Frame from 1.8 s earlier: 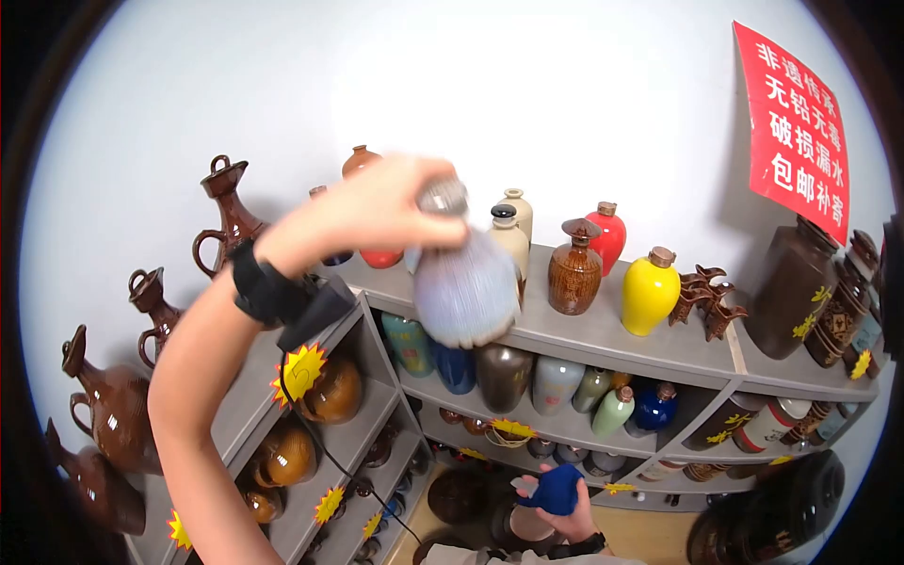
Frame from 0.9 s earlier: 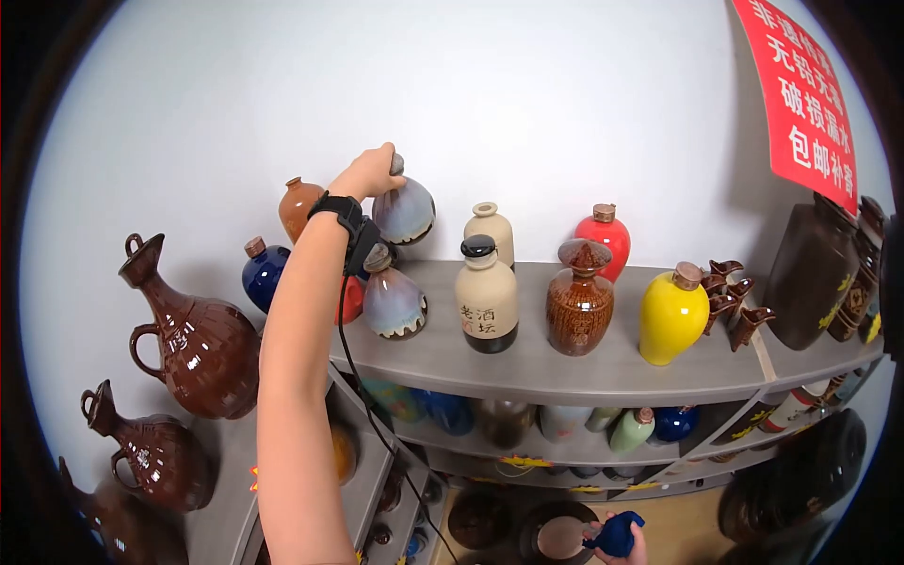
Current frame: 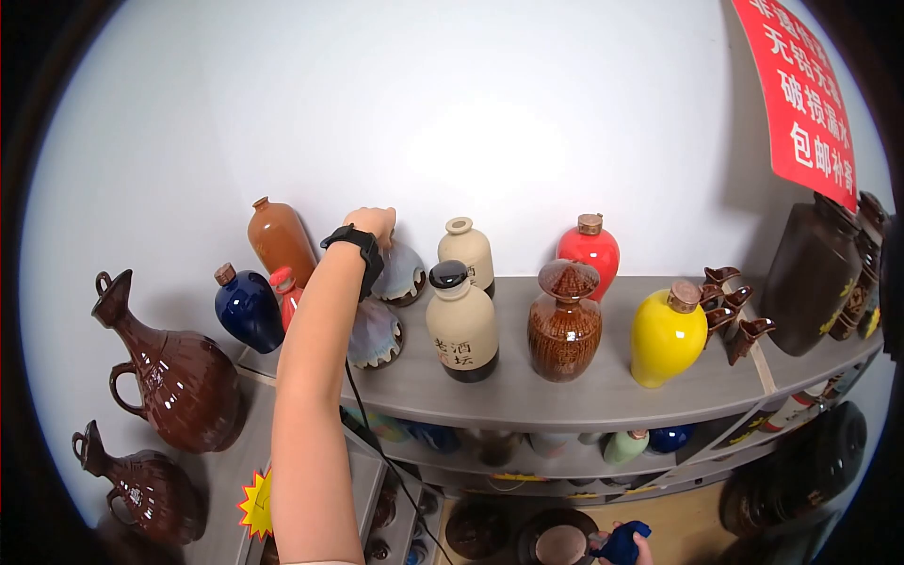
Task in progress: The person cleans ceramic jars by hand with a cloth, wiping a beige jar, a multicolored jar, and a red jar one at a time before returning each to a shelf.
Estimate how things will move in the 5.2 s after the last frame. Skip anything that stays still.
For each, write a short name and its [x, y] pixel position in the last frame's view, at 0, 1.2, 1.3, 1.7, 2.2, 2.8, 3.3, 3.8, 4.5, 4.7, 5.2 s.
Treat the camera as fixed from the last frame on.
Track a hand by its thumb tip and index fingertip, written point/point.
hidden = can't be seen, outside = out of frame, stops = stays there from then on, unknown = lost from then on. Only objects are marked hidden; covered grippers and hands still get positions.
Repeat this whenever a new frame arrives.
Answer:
red teardrop jar with red stopper: [290, 301] [290, 301] [290, 301] [290, 301] [299, 322] [308, 319] [301, 333] [254, 435] outside outside outside
blue cloth: [623, 542] [620, 544] [619, 544] [615, 545] [608, 545] [620, 551] [621, 560] outside hidden hidden hidden
left hand: [384, 246]/[381, 224] [398, 248]/[389, 221] [401, 242]/[391, 215] [334, 196]/[323, 182] [300, 286]/[282, 289] [301, 279]/[294, 285] [286, 297]/[282, 298] [225, 404]/[221, 390] outside unknown
right hand: [635, 535]/[617, 534] [633, 537]/[614, 534] [632, 538]/[615, 535] [628, 538]/[609, 536] [619, 536]/[602, 536] [631, 545]/[615, 544] [637, 550]/[620, 549] outside unknown

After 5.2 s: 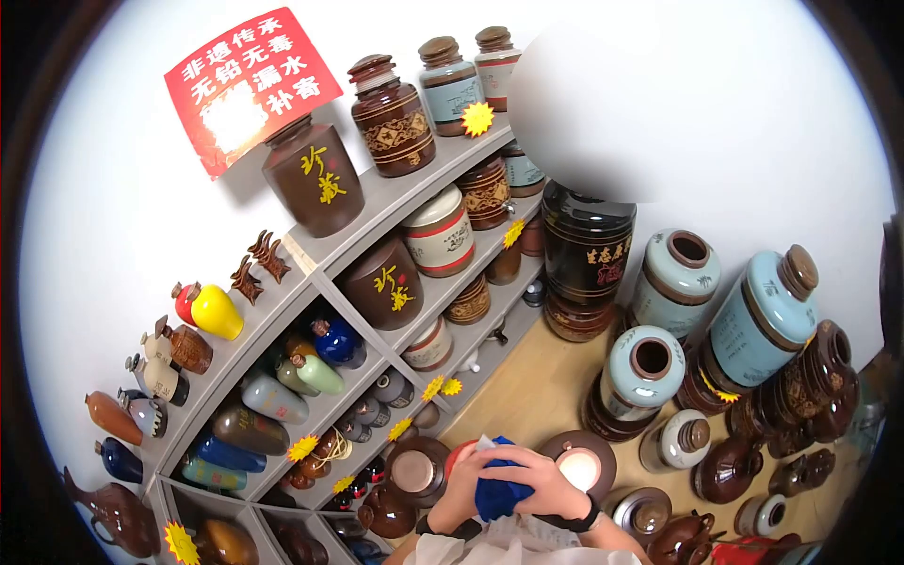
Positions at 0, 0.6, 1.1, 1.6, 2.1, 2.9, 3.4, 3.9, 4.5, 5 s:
red teardrop jar with red stopper: [458, 460] hidden hidden [542, 486] [569, 450] [563, 415] [533, 394] [509, 353] [523, 371] [526, 406]
blue cloth: [500, 486] [518, 477] [523, 481] [576, 450] [599, 424] [616, 407] [563, 384] [486, 390] [517, 439] [524, 440]
left hand: [510, 485]/[508, 460] [520, 485]/[515, 453] [522, 487]/[525, 457] [555, 483]/[556, 474] [581, 451]/[579, 416] [573, 460]/[552, 380] [531, 443]/[510, 354] [507, 430]/[487, 338] [485, 415]/[502, 347] [504, 480]/[523, 379]
right hand: [507, 501]/[483, 472] [514, 495]/[506, 456] [524, 496]/[517, 459] [574, 451]/[562, 434] [610, 443]/[570, 429] [622, 413]/[595, 398] [553, 386]/[561, 361] [473, 408]/[479, 373] [495, 443]/[505, 425] [512, 454]/[534, 409]

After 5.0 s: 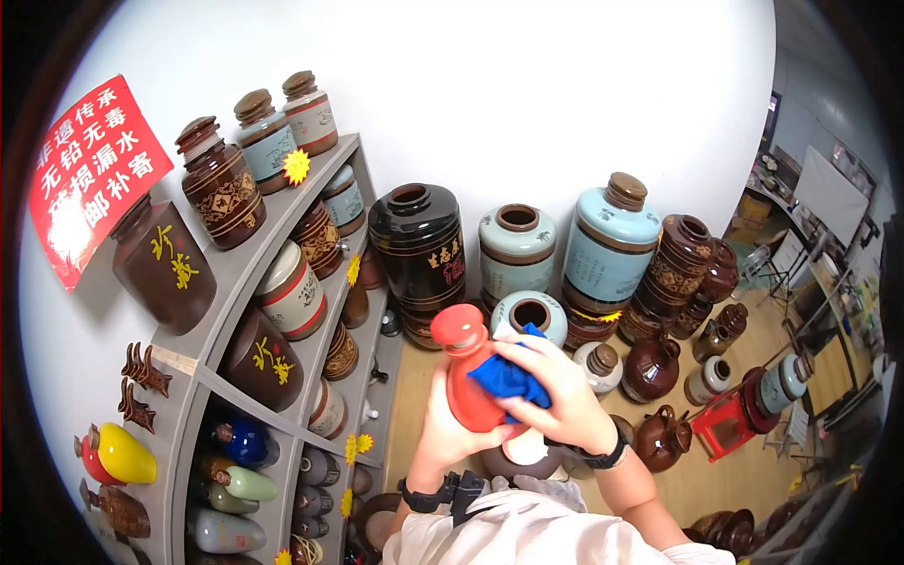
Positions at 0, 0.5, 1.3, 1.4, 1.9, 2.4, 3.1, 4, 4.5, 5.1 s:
red teardrop jar with red stopper: [470, 381] [495, 385] [501, 389] [500, 394] [475, 373] [474, 374] [499, 378] [495, 400] [493, 390] [497, 375]
blue cloth: [510, 379] [558, 378] [557, 375] [544, 381] [511, 400] [529, 410] [569, 394] [530, 390] [560, 385] [551, 416]
left hand: [513, 431]/[466, 345] [522, 425]/[474, 355] [512, 437]/[475, 359] [525, 441]/[480, 359] [500, 425]/[468, 364] [475, 410]/[453, 357] [481, 422]/[472, 356] [531, 437]/[487, 363] [491, 430]/[458, 355] [508, 422]/[464, 350]
right hand: [507, 399]/[502, 346] [535, 409]/[543, 347] [549, 380]/[537, 347] [545, 379]/[537, 344] [512, 411]/[504, 368] [516, 430]/[520, 389] [525, 437]/[562, 358] [517, 409]/[523, 354] [544, 424]/[537, 359] [507, 436]/[554, 372]

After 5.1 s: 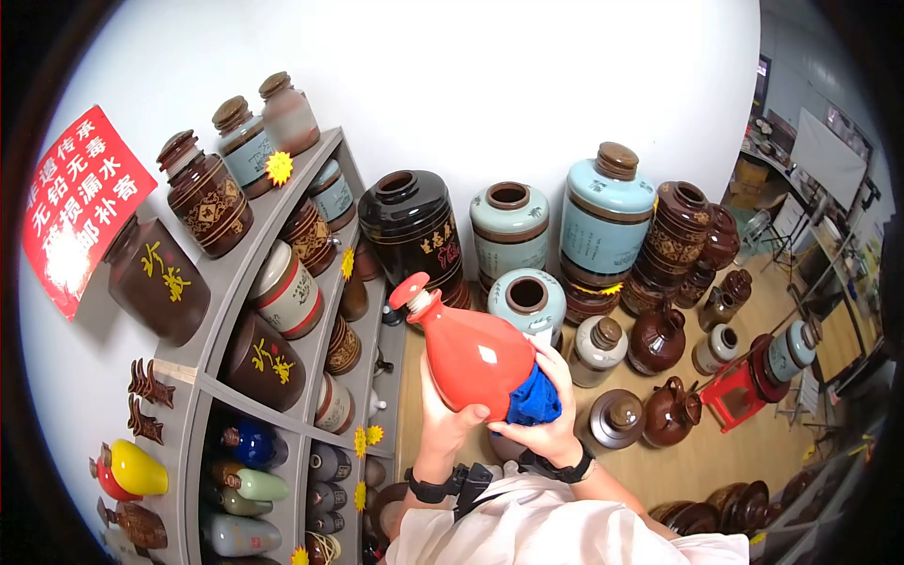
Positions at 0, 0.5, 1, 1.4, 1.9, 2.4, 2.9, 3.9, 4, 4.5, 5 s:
red teardrop jar with red stopper: [473, 360] [461, 357] [461, 365] [490, 385] [493, 376] [480, 373] [483, 369] [491, 398] [488, 399] [486, 399] [482, 384]
blue cloth: [534, 400] [514, 392] [499, 376] [533, 362] [540, 358] [559, 363] [554, 385] [534, 392] [529, 396] [532, 392] [552, 386]
left hand: [484, 409]/[441, 335] [474, 422]/[432, 334] [510, 424]/[444, 334] [520, 431]/[466, 343] [515, 427]/[463, 340] [485, 431]/[448, 351] [496, 417]/[438, 340] [528, 443]/[485, 358] [527, 443]/[483, 360] [520, 441]/[477, 359] [491, 428]/[447, 350]
right hand: [491, 423]/[533, 354] [499, 417]/[498, 353] [495, 401]/[492, 320] [515, 361]/[498, 315] [528, 379]/[518, 319] [550, 393]/[523, 338] [524, 414]/[536, 339] [516, 413]/[508, 333] [513, 413]/[506, 333] [518, 408]/[508, 342] [531, 414]/[521, 353]

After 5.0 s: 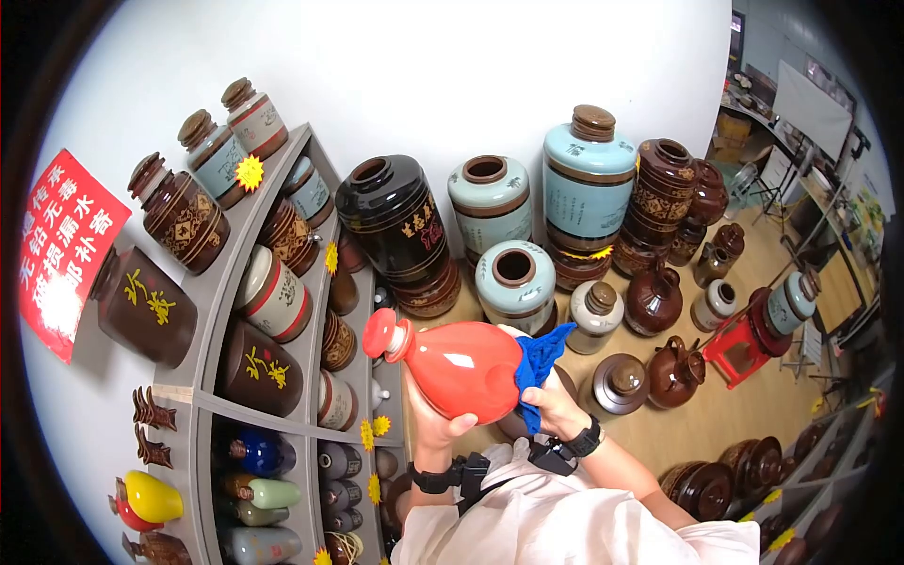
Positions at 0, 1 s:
left hand: [474, 417]/[424, 338] [497, 412]/[450, 337]

